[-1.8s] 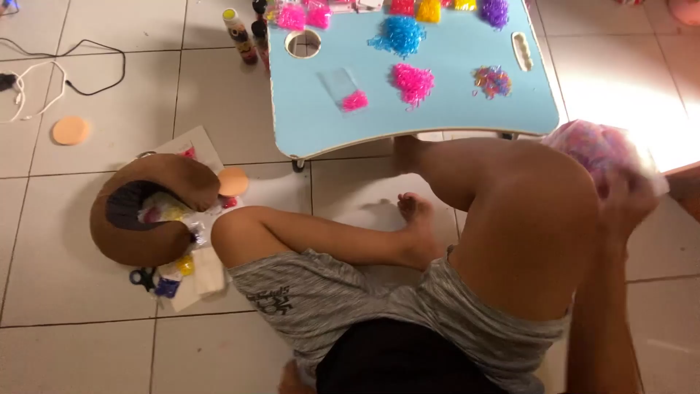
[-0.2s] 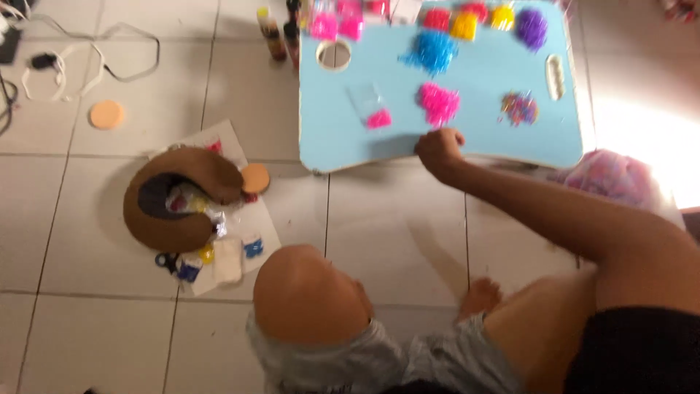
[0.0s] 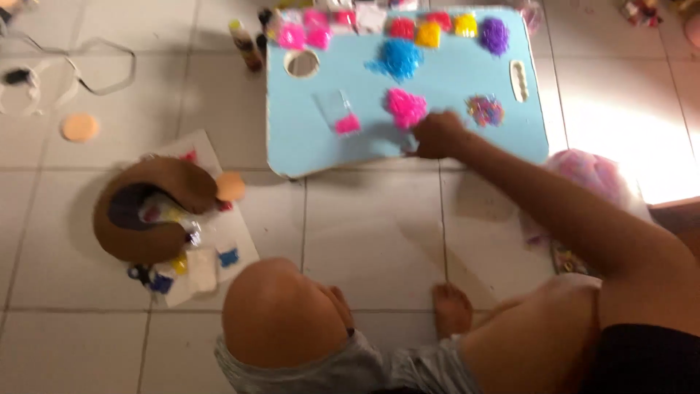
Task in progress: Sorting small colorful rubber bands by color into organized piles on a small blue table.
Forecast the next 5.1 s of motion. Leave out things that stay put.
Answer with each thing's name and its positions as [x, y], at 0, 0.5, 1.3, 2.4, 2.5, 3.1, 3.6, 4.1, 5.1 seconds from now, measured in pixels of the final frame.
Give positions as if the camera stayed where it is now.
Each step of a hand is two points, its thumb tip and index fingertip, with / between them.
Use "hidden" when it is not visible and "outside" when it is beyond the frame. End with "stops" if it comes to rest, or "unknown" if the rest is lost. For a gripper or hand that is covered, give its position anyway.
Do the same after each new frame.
small light blue lap table: [405, 90] [378, 25] outside outside stops
small clear pouch of pink rubber bands: [343, 119] [343, 119] [343, 119] [343, 119] [343, 119] [344, 52] outside outside outside
left hand: [271, 333]/[263, 322] [249, 130]/[247, 138] [261, 128]/[260, 130] outside outside [335, 71]/[320, 59] outside outside outside
right hand: [407, 154]/[424, 139] [503, 82]/[516, 78] [523, 74]/[533, 63] [340, 84]/[342, 54] [342, 80]/[346, 64] [350, 86]/[351, 73] outside outside outside

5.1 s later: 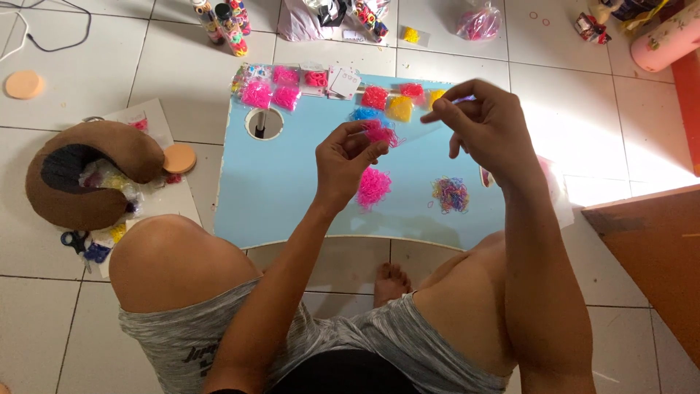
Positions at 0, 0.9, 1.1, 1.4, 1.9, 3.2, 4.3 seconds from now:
small clear pouch of pink rubber bands: [387, 131] [377, 134] [375, 134] [373, 134] [343, 114] [291, 103] [323, 120]
left hand: [385, 144]/[375, 124] [380, 148]/[376, 129] [376, 145]/[372, 127] [377, 145]/[373, 128] [344, 126]/[339, 111] [307, 116]/[301, 101] [335, 129]/[327, 115]
right hand: [440, 103]/[440, 100] [407, 120]/[393, 138] [425, 98]/[404, 120] [415, 107]/[399, 122] [466, 60]/[444, 69] [364, 164]/[364, 159] [404, 104]/[405, 99]

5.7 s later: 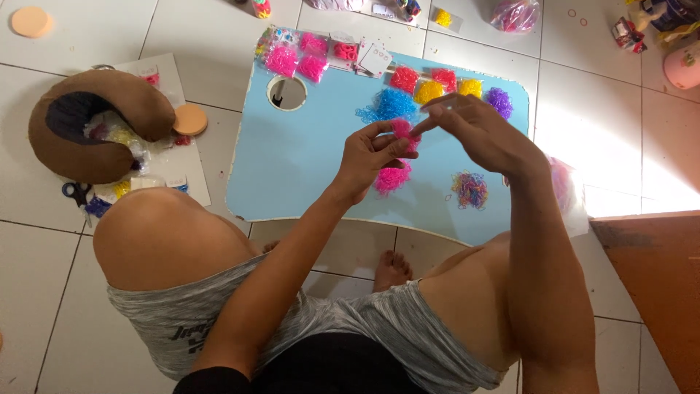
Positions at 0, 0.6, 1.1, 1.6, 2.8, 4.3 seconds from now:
small clear pouch of pink rubber bands: [408, 131] [410, 129] [410, 133] [380, 102] [325, 59] [338, 67]
left hand: [404, 143]/[403, 127] [403, 139]/[403, 126] [403, 141]/[404, 128] [376, 115]/[372, 97] [319, 82]/[317, 66] [339, 89]/[332, 69]
right hand: [434, 103]/[419, 133] [449, 98]/[424, 124] [432, 101]/[417, 119] [502, 72]/[471, 62] [367, 158]/[371, 161] [358, 169]/[354, 163]

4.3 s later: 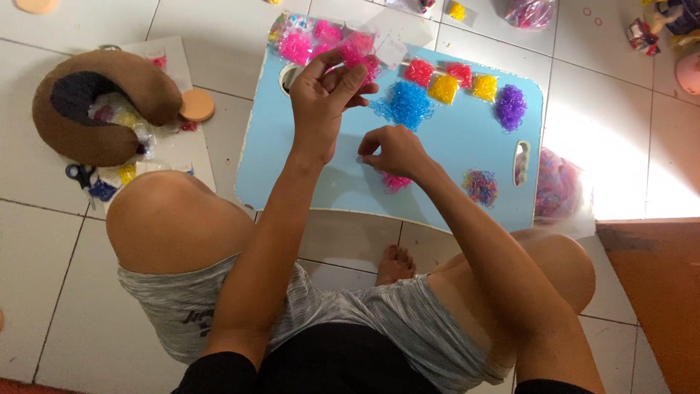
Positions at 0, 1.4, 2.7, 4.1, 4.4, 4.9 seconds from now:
small clear pouch of pink rubber bands: [361, 54] [358, 58] [414, 111] [354, 48] stops
left hand: [360, 76]/[353, 55] [358, 75]/[351, 58] [406, 124]/[404, 107] [348, 72]/[342, 53] stops
right hand: [368, 160]/[364, 155] [381, 135]/[378, 127] [467, 78]/[452, 97] [429, 162]/[423, 142] [420, 163]/[421, 154] [429, 159]/[426, 153]

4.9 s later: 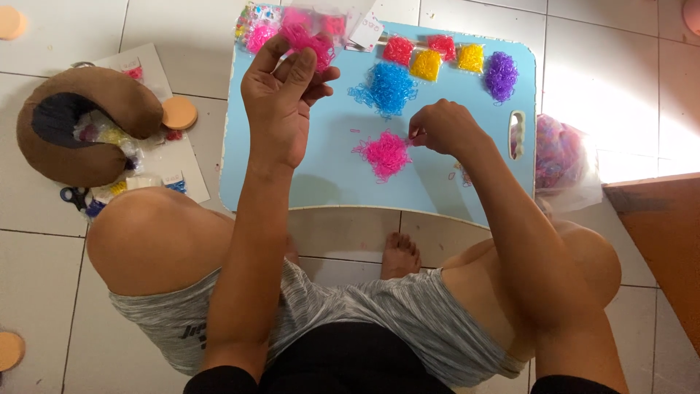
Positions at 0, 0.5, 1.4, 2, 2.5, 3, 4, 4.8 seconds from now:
small clear pouch of pink rubber bands: [313, 38] [317, 44] [405, 113] [407, 112] [405, 113] stops
left hand: [306, 61]/[301, 41] [311, 67]/[301, 50] [400, 125]/[395, 107] [399, 125]/[396, 105] [402, 127]/[399, 107] [402, 126]/[399, 107] [400, 126]/[397, 104] [396, 120]/[395, 101]
right hand: [418, 141]/[414, 136] [416, 140]/[414, 134] [455, 86]/[460, 75] [464, 96]/[447, 91] [424, 104]/[416, 100] [425, 98]/[416, 104] [426, 96]/[412, 99] [422, 93]/[408, 102]

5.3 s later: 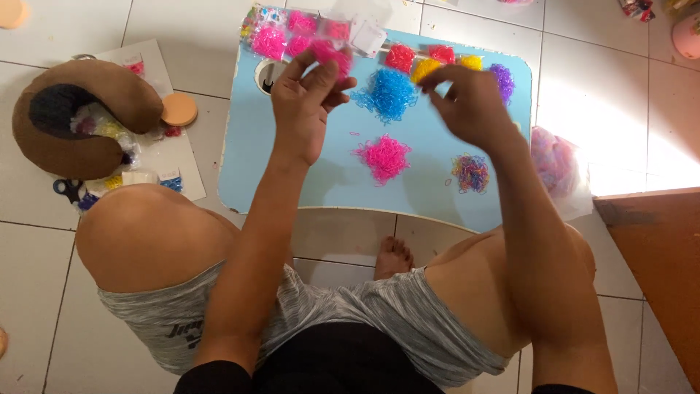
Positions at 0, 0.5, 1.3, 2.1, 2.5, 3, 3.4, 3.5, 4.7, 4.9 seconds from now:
small clear pouch of pink rubber bands: [334, 53] [321, 38] [322, 51] [371, 84] [391, 94] [399, 105] [399, 108] stops
left hand: [331, 70]/[327, 56] [316, 63]/[312, 44] [321, 71]/[318, 54] [370, 97]/[365, 78] [387, 107]/[385, 91] [393, 119]/[393, 102] stops
right hand: [428, 95]/[421, 87] [364, 141]/[352, 122] [358, 151]/[359, 146] [446, 55]/[447, 51] [429, 73]/[437, 70] [439, 59]/[430, 74] [428, 78]/[412, 105] [434, 71]/[417, 99] [432, 68]/[414, 92] [428, 71]/[408, 95]

